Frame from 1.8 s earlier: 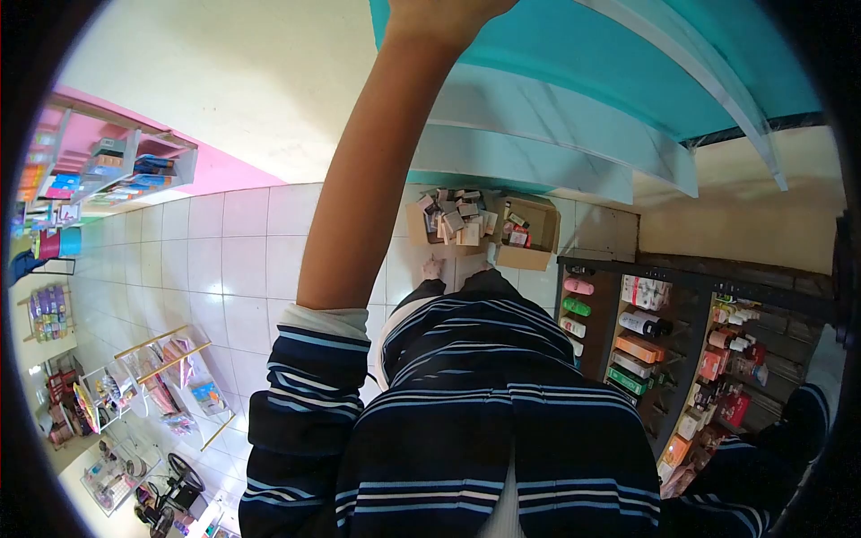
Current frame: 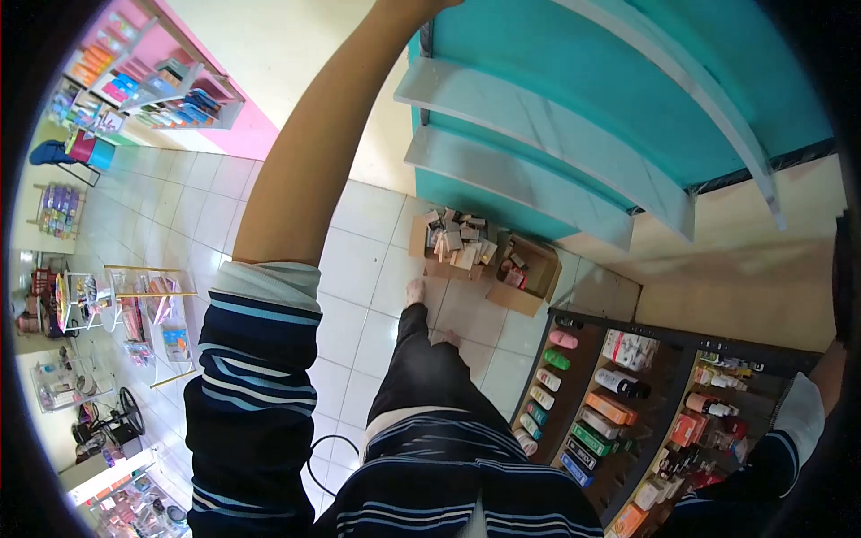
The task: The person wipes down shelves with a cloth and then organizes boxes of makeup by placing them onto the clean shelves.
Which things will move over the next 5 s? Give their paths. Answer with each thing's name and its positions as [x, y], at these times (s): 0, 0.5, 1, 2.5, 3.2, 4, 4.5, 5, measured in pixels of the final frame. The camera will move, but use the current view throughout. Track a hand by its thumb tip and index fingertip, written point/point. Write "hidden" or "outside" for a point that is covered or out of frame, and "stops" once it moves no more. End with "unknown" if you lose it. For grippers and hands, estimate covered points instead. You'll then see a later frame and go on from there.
gray cleaning cloth: hidden hidden [732, 210] outside [779, 185] outside [626, 9] [689, 205]

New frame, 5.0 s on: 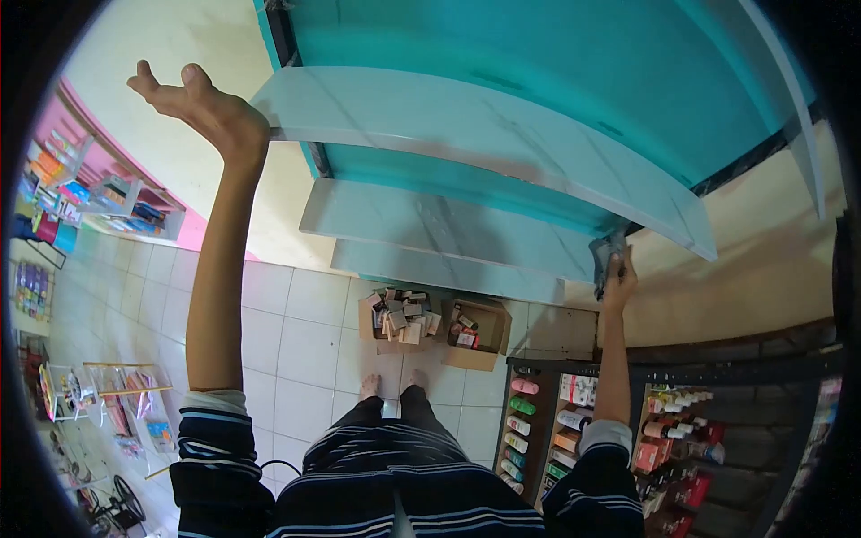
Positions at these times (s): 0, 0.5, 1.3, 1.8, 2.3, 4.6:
gray cleaning cloth: [608, 258] [540, 242] [370, 215] [371, 224] [596, 267] hidden
left hand: [203, 67]/[150, 62] [211, 58]/[163, 53] [203, 49]/[149, 58] [209, 45]/[146, 56] [214, 48]/[162, 61] unknown
right hand: [617, 254]/[621, 243] [517, 250]/[518, 219] [336, 232]/[333, 198] [341, 230]/[347, 202] [585, 252]/[588, 240] unknown

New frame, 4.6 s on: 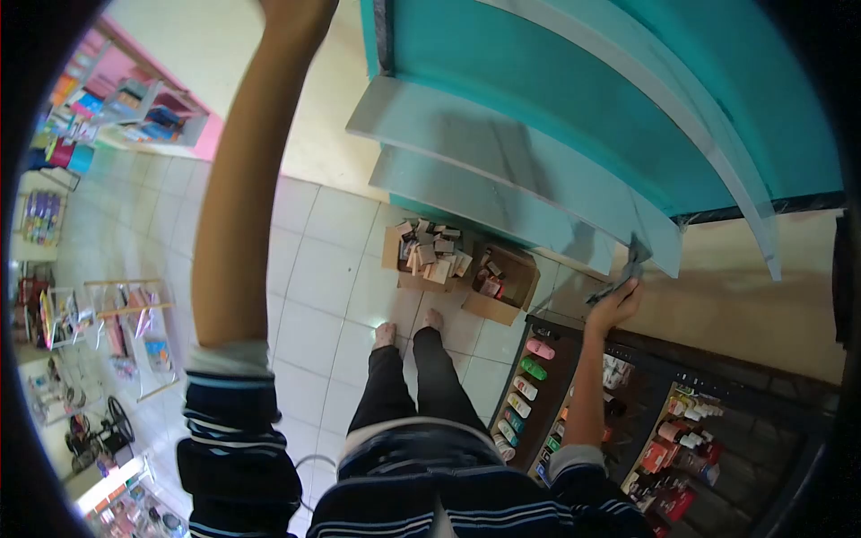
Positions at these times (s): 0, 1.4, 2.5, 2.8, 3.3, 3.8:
gray cleaning cloth: hidden [406, 181] [499, 231] [423, 189] [431, 186] [544, 238]

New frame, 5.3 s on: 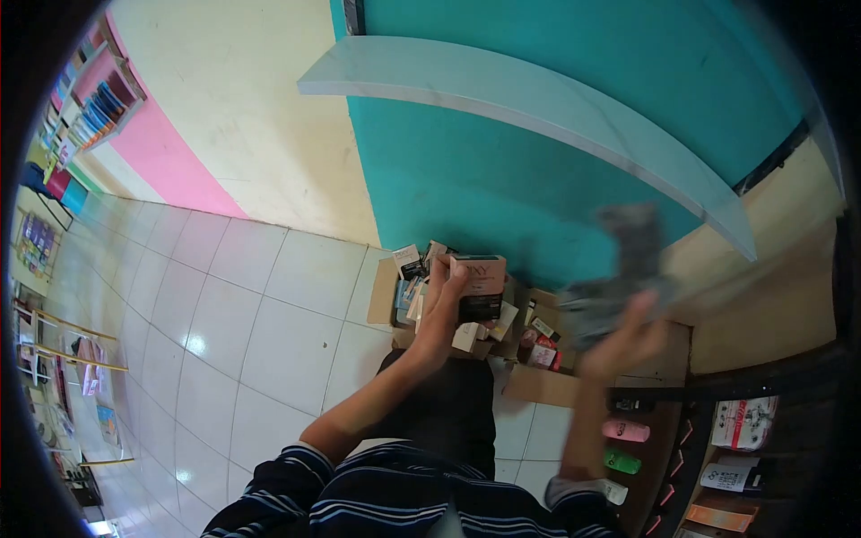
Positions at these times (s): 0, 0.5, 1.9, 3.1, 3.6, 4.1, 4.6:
gray cleaning cloth: [615, 289] [488, 305] [581, 378] [648, 134] [416, 56] outside [404, 40]
pink and black PIXY makeup box: [478, 286] [456, 303] [683, 128] [364, 309] [373, 316] [355, 320] [366, 325]
left hand: [459, 268]/[468, 255] [442, 301]/[462, 281] [692, 121]/[677, 98] [367, 313]/[349, 299] [372, 318]/[355, 304] [353, 319]/[335, 311] [366, 323]/[352, 312]
right hand: [641, 291]/[629, 278] [471, 357]/[483, 315] [618, 381]/[603, 363] [628, 128]/[618, 126] [338, 69]/[352, 50] outside [398, 52]/[398, 54]

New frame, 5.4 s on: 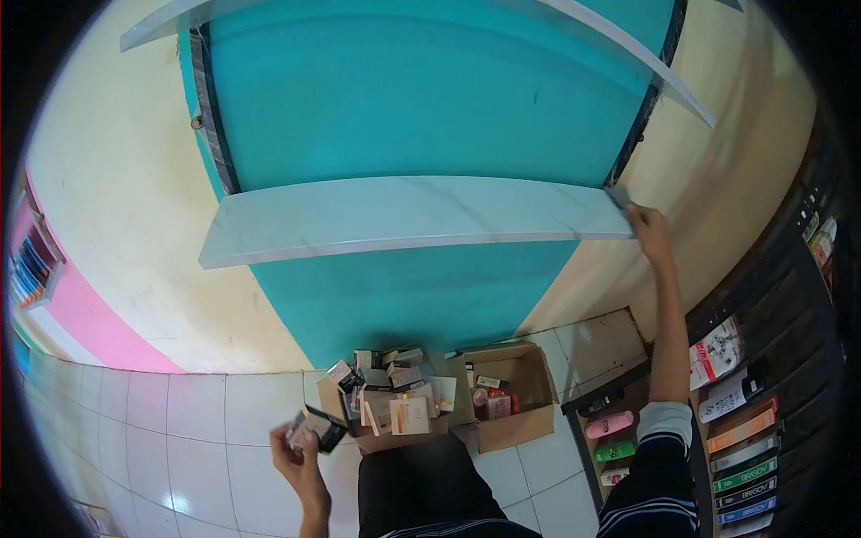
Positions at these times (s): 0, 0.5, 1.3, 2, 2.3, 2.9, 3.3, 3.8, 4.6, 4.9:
gray cleaning cloth: [623, 202] [474, 473] [469, 478] [472, 477] [464, 460] [423, 423] [450, 413] [584, 277] [562, 252] [576, 359]
pink and black PIXY makeup box: [318, 430] [559, 178] [574, 196] stops
pink and black PIXY makeup box: hidden hidden hidden [375, 378] [355, 366] [392, 394] [404, 397] [529, 157] [550, 172] [568, 206]
left hand: [309, 431]/[294, 426] [567, 172]/[550, 152] [572, 207]/[553, 168] [374, 389]/[366, 362] [361, 378]/[336, 355] [411, 419]/[384, 369] [415, 387]/[391, 374] [547, 150]/[529, 133] [561, 159]/[551, 153] [363, 322]/[353, 311]
right hand: [626, 206]/[631, 217] [482, 449]/[471, 457] [477, 456]/[465, 464] [477, 453]/[465, 461] [475, 436]/[462, 441] [426, 428]/[419, 402] [464, 424]/[453, 402] [584, 243]/[607, 209] [558, 225]/[609, 197] [590, 340]/[614, 324]

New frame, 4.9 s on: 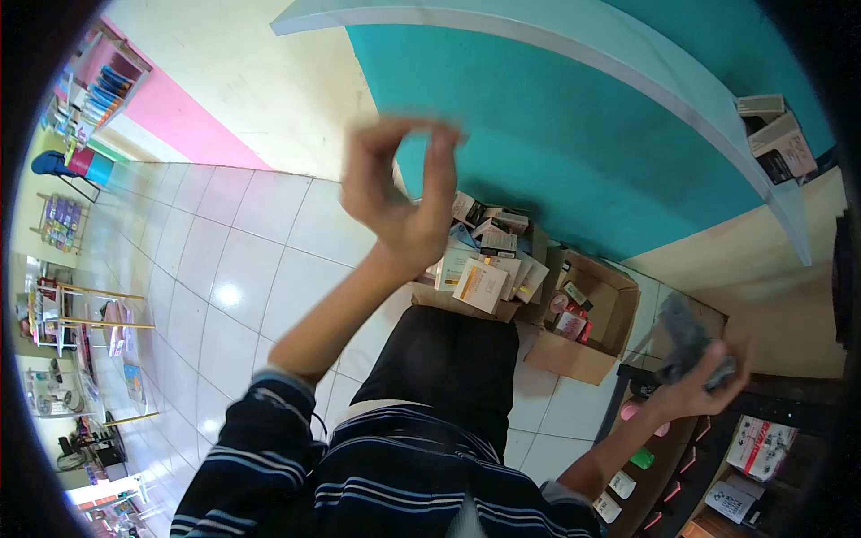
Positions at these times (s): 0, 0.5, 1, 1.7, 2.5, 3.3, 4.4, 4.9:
gray cleaning cloth: [690, 343] [613, 283] [553, 327] [527, 260] [566, 295] [590, 394] [537, 308] [431, 402]
pink and black PIXY makeup box: [782, 149] [782, 149] hidden hidden [572, 241] [588, 343] [519, 302] [586, 418]
cardboard carton full of makeup boxes: [479, 262] [479, 262] [479, 262] [438, 249] [473, 252] stops
small cream makeup box: hidden hidden hidden [401, 289] [401, 289] [331, 267] hidden hidden
left hand: [470, 132]/[460, 108] [515, 218]/[506, 191] [516, 257]/[523, 236] [377, 226]/[362, 217] [420, 247]/[417, 245] [345, 278]/[323, 268] [529, 301]/[538, 269] [451, 384]/[456, 375]
right hand: [719, 335]/[746, 336] [662, 286]/[650, 249] [566, 303]/[569, 298] [524, 248]/[531, 247] [580, 273]/[588, 278] [603, 373]/[612, 374] [533, 301]/[542, 291] [539, 366]/[560, 340]

